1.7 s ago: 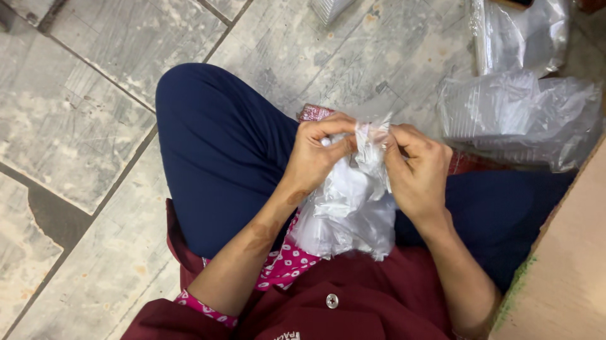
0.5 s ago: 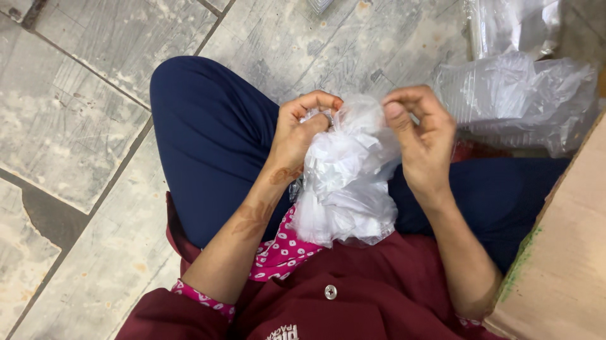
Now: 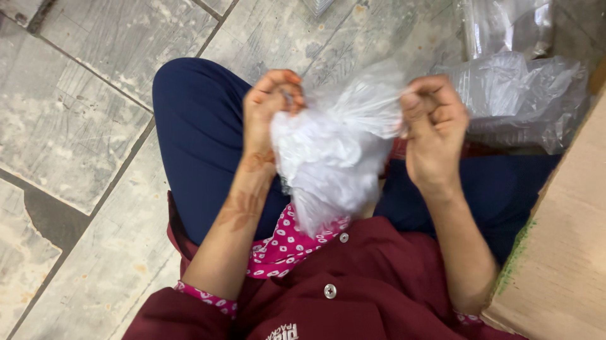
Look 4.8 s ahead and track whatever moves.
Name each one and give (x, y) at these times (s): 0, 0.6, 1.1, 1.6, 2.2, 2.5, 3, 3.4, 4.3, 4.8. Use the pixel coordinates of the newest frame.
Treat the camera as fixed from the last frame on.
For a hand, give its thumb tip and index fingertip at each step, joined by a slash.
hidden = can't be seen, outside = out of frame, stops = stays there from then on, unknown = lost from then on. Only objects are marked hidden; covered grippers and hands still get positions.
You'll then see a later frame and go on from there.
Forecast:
bunch of white plastic bags: (324, 165) (331, 214) (334, 186) (335, 189) (335, 187) (335, 192) (324, 181) (329, 117) (321, 101) (324, 85)
single clear plastic bag: (369, 99) (439, 132) (388, 124) (427, 114) (407, 102) (402, 107) (382, 114) (383, 70) (389, 41) (376, 31)
small stack of clear plastic containers: (318, 6) (318, 6) (318, 6) (318, 6) outside (323, 4) (325, 21) stops
left hand: (288, 105)/(302, 81) (359, 160)/(390, 157) (367, 103)/(372, 96) (373, 116)/(385, 114) (385, 119)/(386, 126) (382, 118)/(381, 124) (343, 93)/(352, 91) (319, 24)/(329, 35) (321, 18)/(325, 25) outside/(318, 2)
right hand: (410, 96)/(409, 92) (422, 92)/(435, 80) (401, 94)/(407, 89) (488, 16)/(483, 21) outside (357, 4)/outside (394, 43)/(383, 69) outside (392, 5)/outside outside

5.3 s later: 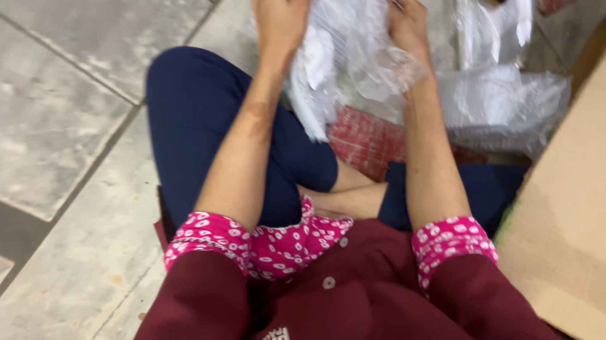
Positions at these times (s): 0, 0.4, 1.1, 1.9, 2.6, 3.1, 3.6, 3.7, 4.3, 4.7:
bunch of white plastic bags: (318, 82) (315, 81) (310, 83) (310, 92) (308, 95) (300, 99) (305, 91) (305, 88) (314, 83) (315, 91)
single clear plastic bag: (369, 45) (367, 32) (357, 44) (363, 45) (369, 28) (350, 36) (357, 39) (358, 29) (365, 32) (367, 36)
right hand: (381, 6)/(377, 2) (384, 5)/outside (379, 25)/(384, 8) (367, 43)/(376, 34) (378, 54)/(392, 34) (380, 39)/(375, 40) (357, 41)/(359, 28) (371, 37)/(368, 27) (405, 34)/(382, 24) (397, 39)/(383, 36)

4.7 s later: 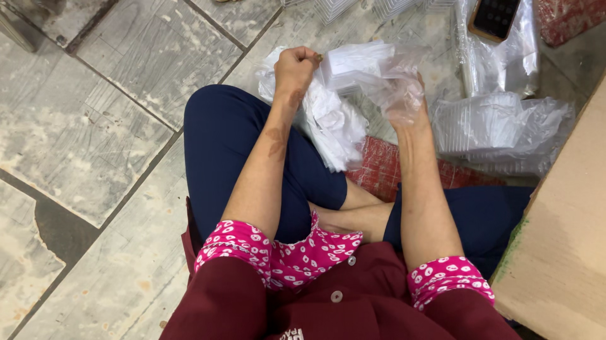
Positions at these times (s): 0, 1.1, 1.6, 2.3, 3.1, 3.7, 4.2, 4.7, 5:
bunch of white plastic bags: (331, 121) (328, 116) (332, 122) (326, 121) (353, 139) (345, 136) (345, 133) (346, 135) (342, 124)
single clear plastic bag: (377, 72) (374, 65) (373, 58) (382, 58) (340, 52) (343, 49) (337, 53) (347, 42) (376, 33)
small stack of clear plastic containers: (356, 67) (356, 67) (356, 67) (364, 69) (338, 64) (342, 59) (336, 62) (342, 57) (362, 48)
left hand: (317, 58)/(321, 57) (317, 67)/(319, 70) (313, 78)/(301, 73) (308, 83)/(297, 78) (339, 91)/(343, 93) (331, 82)/(333, 83) (330, 74)/(323, 78) (331, 82)/(330, 84) (320, 61)/(318, 61)
right hand: (404, 73)/(391, 71) (382, 78)/(379, 68) (379, 74)/(379, 72) (375, 77)/(375, 76) (360, 87)/(357, 83) (348, 88)/(344, 93) (355, 80)/(351, 84) (370, 69)/(364, 75) (370, 66)/(368, 72)

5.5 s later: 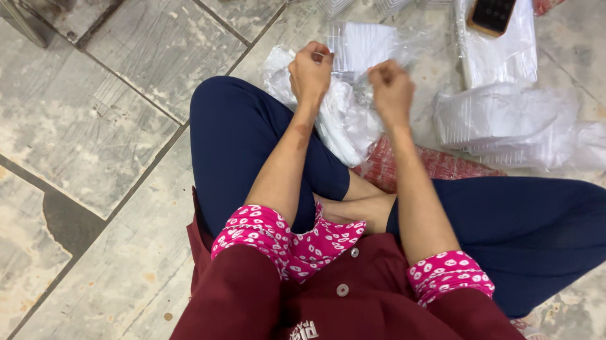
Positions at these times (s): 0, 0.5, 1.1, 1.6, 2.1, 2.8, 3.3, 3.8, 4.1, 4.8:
bunch of white plastic bags: (341, 115) (354, 123) (350, 125) (354, 129) (349, 127) (378, 124) (381, 118) (372, 116) (373, 121) (372, 121)
single clear plastic bag: (379, 49) (365, 56) (365, 79) (367, 77) (371, 88) (432, 43) (436, 35) (417, 37) (418, 36) (410, 34)
small stack of clear plastic containers: (363, 49) (360, 55) (367, 82) (368, 85) (372, 92) (428, 50) (429, 44) (407, 46) (409, 46) (400, 46)
left hand: (330, 54)/(327, 52) (352, 61)/(347, 51) (351, 78)/(347, 65) (350, 64)/(346, 63) (334, 83)/(336, 65) (377, 76)/(375, 70) (370, 67)/(368, 62) (365, 66)/(362, 65) (364, 67)/(360, 65) (355, 75)/(350, 69)
right hand: (371, 75)/(372, 71) (371, 93)/(373, 26) (365, 65)/(366, 59) (355, 62)/(359, 40) (363, 103)/(352, 51) (404, 35)/(405, 36) (467, 61)/(463, 63) (417, 79)/(418, 62) (413, 82)/(418, 59) (417, 66)/(414, 66)

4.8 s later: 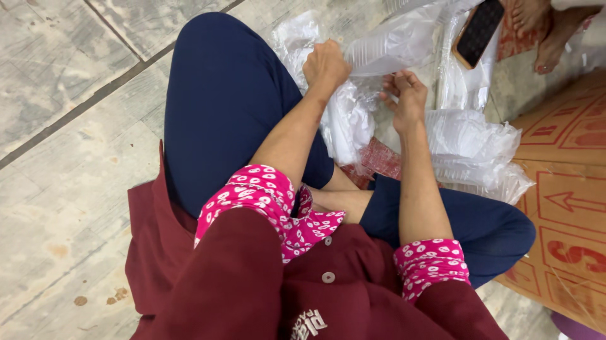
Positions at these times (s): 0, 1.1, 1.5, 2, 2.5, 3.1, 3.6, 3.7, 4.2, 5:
bunch of white plastic bags: (345, 115) (341, 98) (336, 109) (341, 109) (343, 106) (339, 104) (335, 115) (336, 116) (337, 116) (338, 109)
single clear plastic bag: (400, 42) (388, 42) (384, 39) (386, 38) (381, 40) (385, 39) (389, 51) (388, 51) (392, 51) (415, 42)
small stack of clear plastic containers: (386, 50) (380, 45) (375, 43) (378, 41) (379, 41) (380, 43) (384, 55) stops
left hand: (340, 65)/(336, 57) (335, 40)/(333, 42) (331, 48)/(327, 44) (329, 49)/(328, 47) (343, 27)/(345, 24) (343, 32)/(346, 30) (349, 57)/(346, 56) (345, 61)/(343, 60) (340, 56)/(343, 54) (353, 41)/(348, 43)
right hand: (397, 74)/(394, 74) (390, 69)/(385, 69) (392, 72)/(394, 69) (387, 60)/(416, 16) (412, 50)/(413, 48) (400, 69)/(406, 51) (439, 31)/(412, 19) (430, 41)/(408, 33) (462, 42)/(454, 25) outside

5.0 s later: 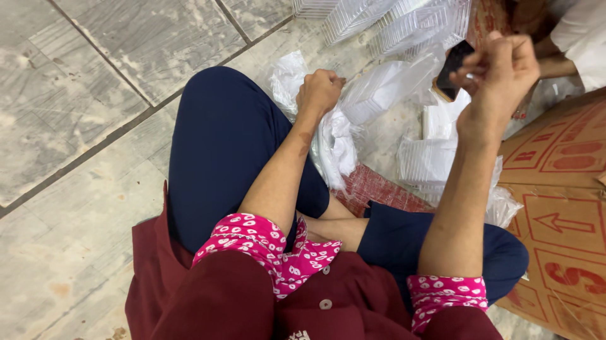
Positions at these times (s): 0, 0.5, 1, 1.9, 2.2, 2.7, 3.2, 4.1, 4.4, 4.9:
bunch of white plastic bags: (331, 142) (317, 148) (319, 198) (324, 183) (321, 205) (315, 227) (315, 209) (310, 210) (309, 228) (311, 243)
single clear plastic bag: (398, 83) (416, 77) (396, 138) (382, 139) (375, 151) (377, 170) (382, 177) (389, 166) (390, 189) (408, 203)
left hand: (343, 82)/(339, 84) (335, 91)/(332, 93) (357, 108)/(361, 119) (364, 147)/(365, 143) (360, 163)/(362, 157) (352, 166)/(347, 171) (374, 156)/(380, 135) (362, 132)/(372, 130) (377, 163)/(376, 165) (379, 176)/(370, 192)
right hand: (489, 38)/(486, 47) (492, 43)/(489, 49) (433, 175)/(428, 169) (414, 138)/(425, 110) (433, 141)/(419, 147) (400, 163)/(399, 155) (403, 157)/(405, 157) (454, 150)/(416, 130) (456, 181)/(433, 144) (465, 158)/(448, 164)

